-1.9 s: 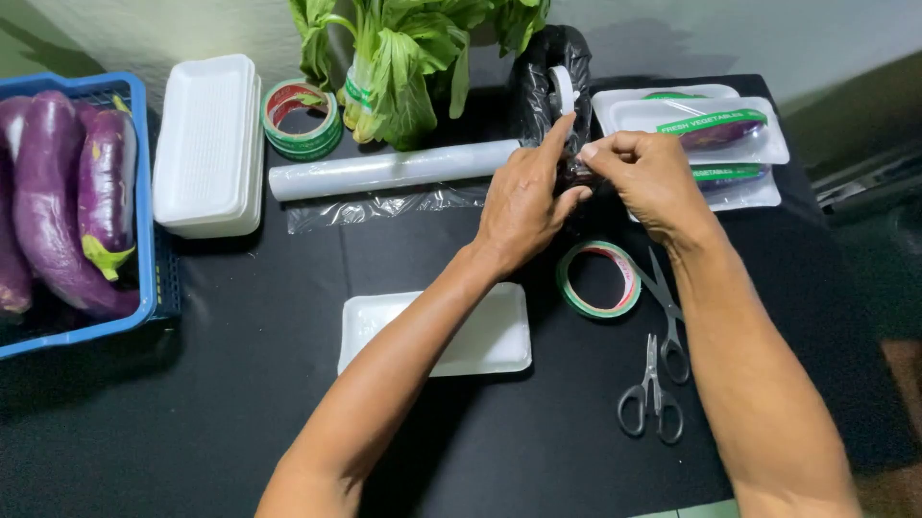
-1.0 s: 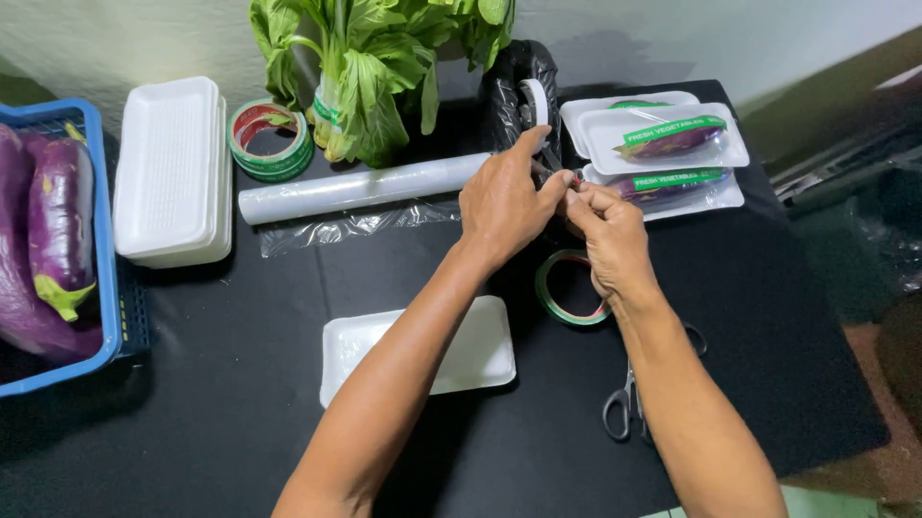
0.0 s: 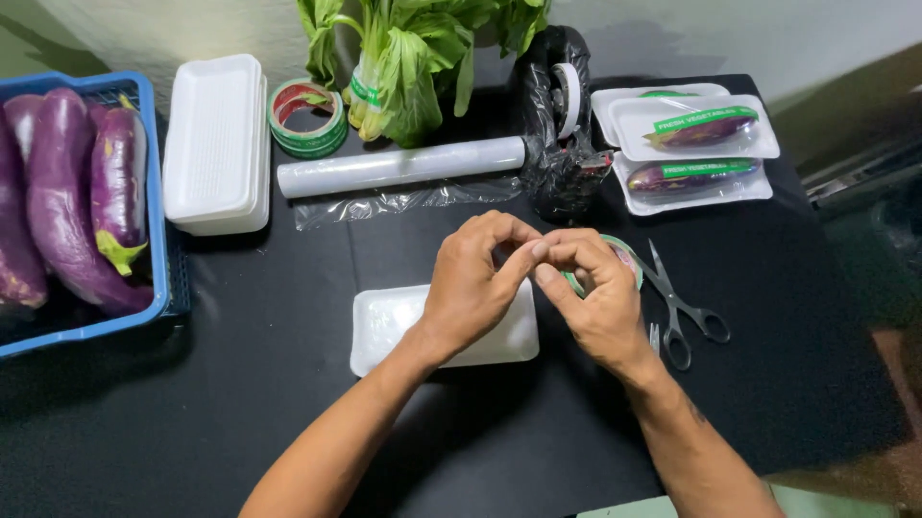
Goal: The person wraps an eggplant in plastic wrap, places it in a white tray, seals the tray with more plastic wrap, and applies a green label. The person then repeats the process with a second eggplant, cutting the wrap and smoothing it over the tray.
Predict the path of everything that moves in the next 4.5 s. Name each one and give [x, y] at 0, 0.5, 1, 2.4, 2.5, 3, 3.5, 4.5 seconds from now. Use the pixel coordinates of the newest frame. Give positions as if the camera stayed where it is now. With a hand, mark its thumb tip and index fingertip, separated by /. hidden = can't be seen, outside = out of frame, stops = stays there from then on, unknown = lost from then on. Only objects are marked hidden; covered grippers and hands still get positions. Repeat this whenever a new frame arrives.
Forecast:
left hand: [545, 244]/[540, 248] [487, 248]/[500, 242] [493, 361]/[472, 280] [425, 385]/[472, 310] [419, 379]/[476, 318] [558, 220]/[548, 151] [571, 182]/[577, 118] [590, 147]/[584, 130]
right hand: [537, 267]/[538, 262] [520, 260]/[519, 255] [514, 353]/[525, 350] [498, 353]/[507, 336] [497, 365]/[506, 351] [592, 144]/[587, 147] [591, 172]/[593, 184] [601, 210]/[595, 233]

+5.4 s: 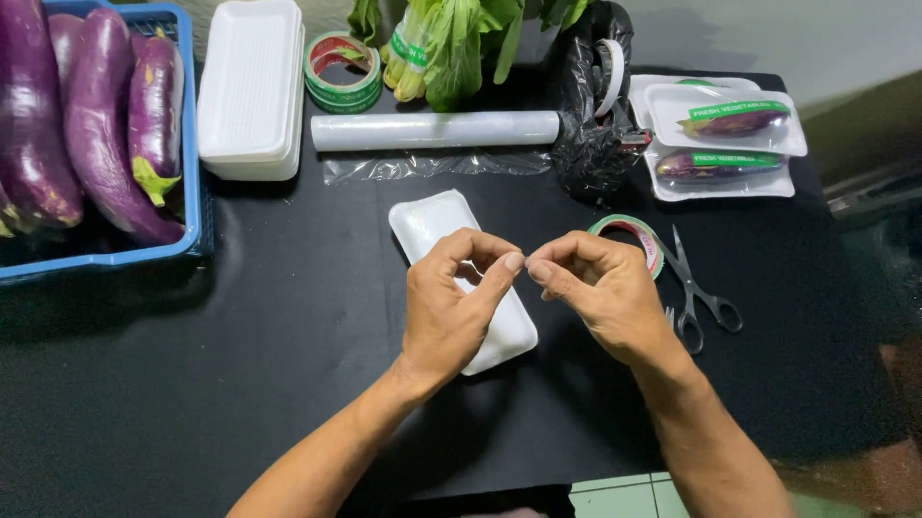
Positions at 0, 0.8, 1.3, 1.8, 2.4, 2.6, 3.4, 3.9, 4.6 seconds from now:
white foam tray with plastic-wrapped eggplant: [464, 282] [451, 292] [453, 291] [463, 300] stops
left hand: [520, 252]/[517, 253] [473, 296]/[479, 259] [488, 374]/[489, 274] [471, 314]/[464, 247] [598, 182]/[604, 127] [600, 183]/[605, 127] [635, 161]/[607, 126] [636, 166]/[608, 128] [545, 282]/[539, 282]
right hand: [532, 271]/[528, 260] [485, 359]/[490, 353] [492, 354]/[493, 347] [540, 290]/[532, 303] [616, 139]/[618, 139] [629, 134]/[626, 137] [626, 178]/[626, 199] [630, 186]/[632, 201] [549, 298]/[546, 309]

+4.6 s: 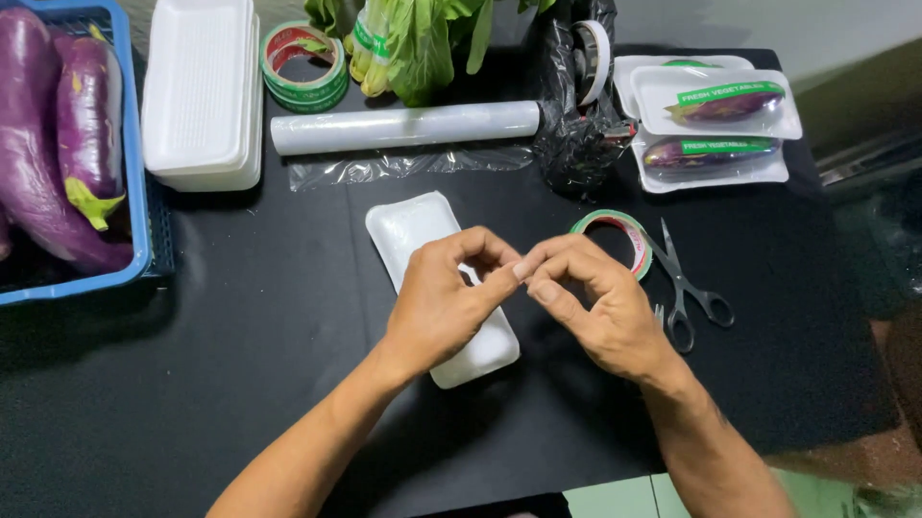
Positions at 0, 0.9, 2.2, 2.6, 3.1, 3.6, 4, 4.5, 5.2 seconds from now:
white foam tray with plastic-wrapped eggplant: [442, 289] [451, 277] [458, 314] [449, 274] [449, 272] [456, 273] [459, 272] [458, 257] [464, 258]
left hand: [527, 267]/[521, 266] [495, 328]/[486, 337] [364, 243]/[382, 235] [325, 232]/[361, 230] [336, 231]/[369, 243] [349, 230]/[378, 249] [352, 230]/[377, 238] [426, 251]/[404, 220] [427, 257]/[403, 218]
right hand: [531, 283]/[529, 294] [509, 345]/[524, 328] [495, 404]/[497, 315] [552, 234]/[517, 252] [547, 222]/[508, 263] [549, 216]/[529, 273] [556, 224]/[521, 244] [499, 245]/[508, 207] [521, 249]/[521, 212]

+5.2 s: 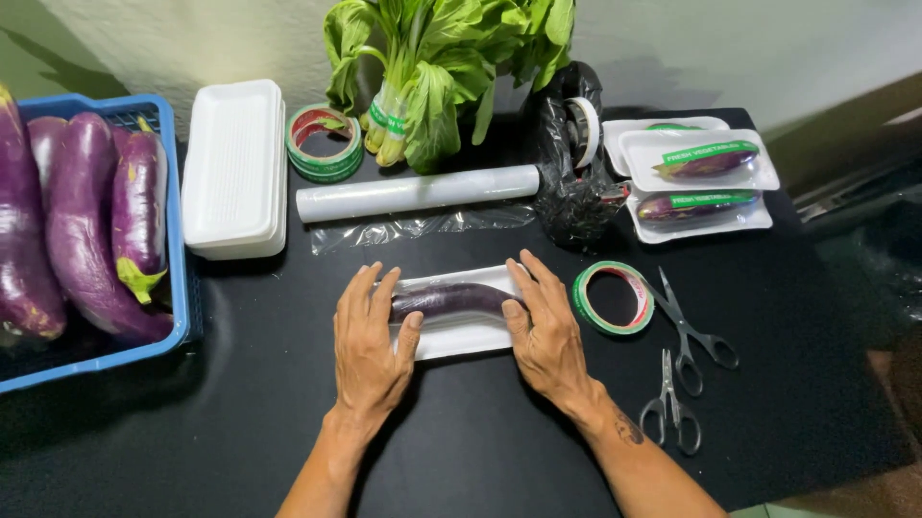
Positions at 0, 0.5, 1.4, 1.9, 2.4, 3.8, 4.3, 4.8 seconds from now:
white foam tray with plastic-wrapped eggplant: [455, 311] [451, 318] [443, 362] stops
green printed tape roll: [614, 298] [596, 304] [476, 324] [478, 329] [485, 356] [494, 335] [488, 328] [494, 335]
left hand: [419, 312]/[395, 275] [375, 315]/[378, 282] [438, 387]/[492, 272] [455, 390]/[497, 275] [481, 423]/[502, 287] [504, 402]/[506, 267] [506, 384]/[494, 270] [514, 386]/[498, 290]
right hand: [508, 301]/[507, 265] [588, 330]/[594, 330] [525, 385]/[554, 308] [511, 375]/[517, 338] [536, 352]/[538, 343] [644, 403]/[641, 400] [645, 425]/[641, 419] [667, 425]/[668, 413]

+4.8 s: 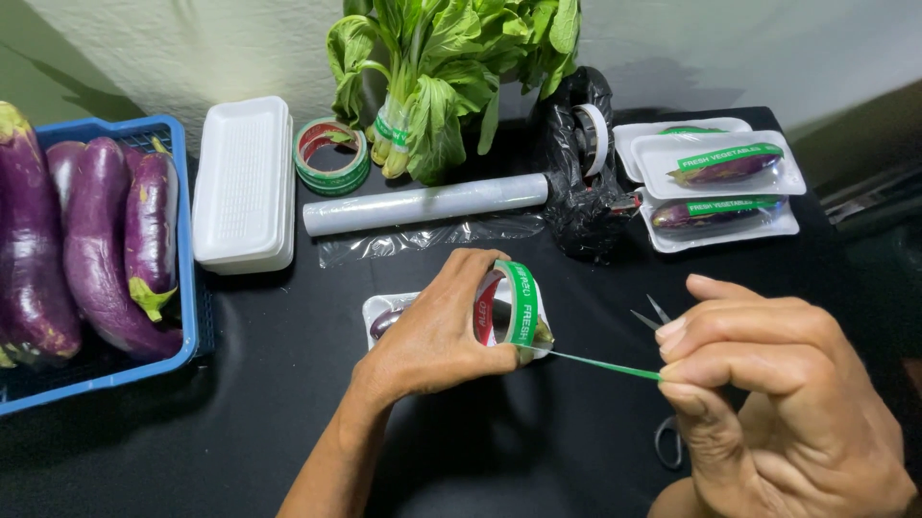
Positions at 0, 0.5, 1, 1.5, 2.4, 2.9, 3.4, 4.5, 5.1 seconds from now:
green printed tape roll: [507, 309] [517, 332] [529, 389] [544, 417] [564, 436] [485, 378] [466, 369] [494, 353] [481, 378]
green FRESH VEGETABLES label strip: [605, 364] [609, 355] [618, 340] [590, 346] [602, 366] [443, 269] [447, 276] [484, 260] [485, 278]
left hand: [527, 358]/[511, 266] [539, 369]/[533, 296] [555, 417]/[581, 299] [547, 474]/[596, 306] [582, 504]/[630, 334] [514, 395]/[434, 188] [502, 411]/[450, 199] [521, 392]/[494, 198] [510, 419]/[494, 211]
right hand: [678, 378]/[680, 369] [690, 349]/[693, 346] [709, 272]/[705, 282] [635, 256]/[634, 271] [577, 250]/[581, 187] [493, 420]/[495, 420] [481, 428]/[471, 423] [694, 384]/[702, 349] [688, 380]/[693, 337]

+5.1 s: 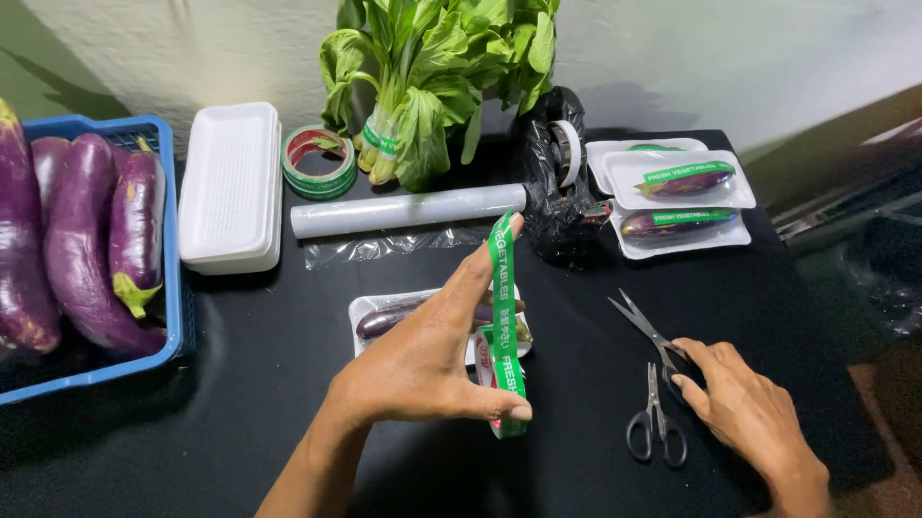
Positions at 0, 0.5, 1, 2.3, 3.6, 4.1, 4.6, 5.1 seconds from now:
green printed tape roll: [500, 380] [509, 392] [508, 422] [517, 422] [594, 357] [603, 364] stops
large black-handled scissors: [658, 340] [646, 390] [605, 414] [604, 420] [649, 345] stops
green FRESH VEGETABLES label strip: [503, 285] [518, 302] [541, 324] [546, 331] [460, 248] [488, 262] [555, 244] [602, 227]
left hand: [527, 419]/[511, 222] [535, 434]/[536, 241] [538, 470]/[563, 272] [538, 467]/[567, 284] [409, 290]/[460, 194] [419, 283]/[498, 204] [571, 322]/[549, 233] [575, 350]/[586, 289]
right hand: [675, 387]/[678, 346] [656, 471]/[636, 387] [659, 502]/[614, 441] [645, 498]/[616, 453] [582, 400]/[582, 389] [511, 314]/[505, 288] [583, 238]/[575, 255] [671, 211]/[637, 217]

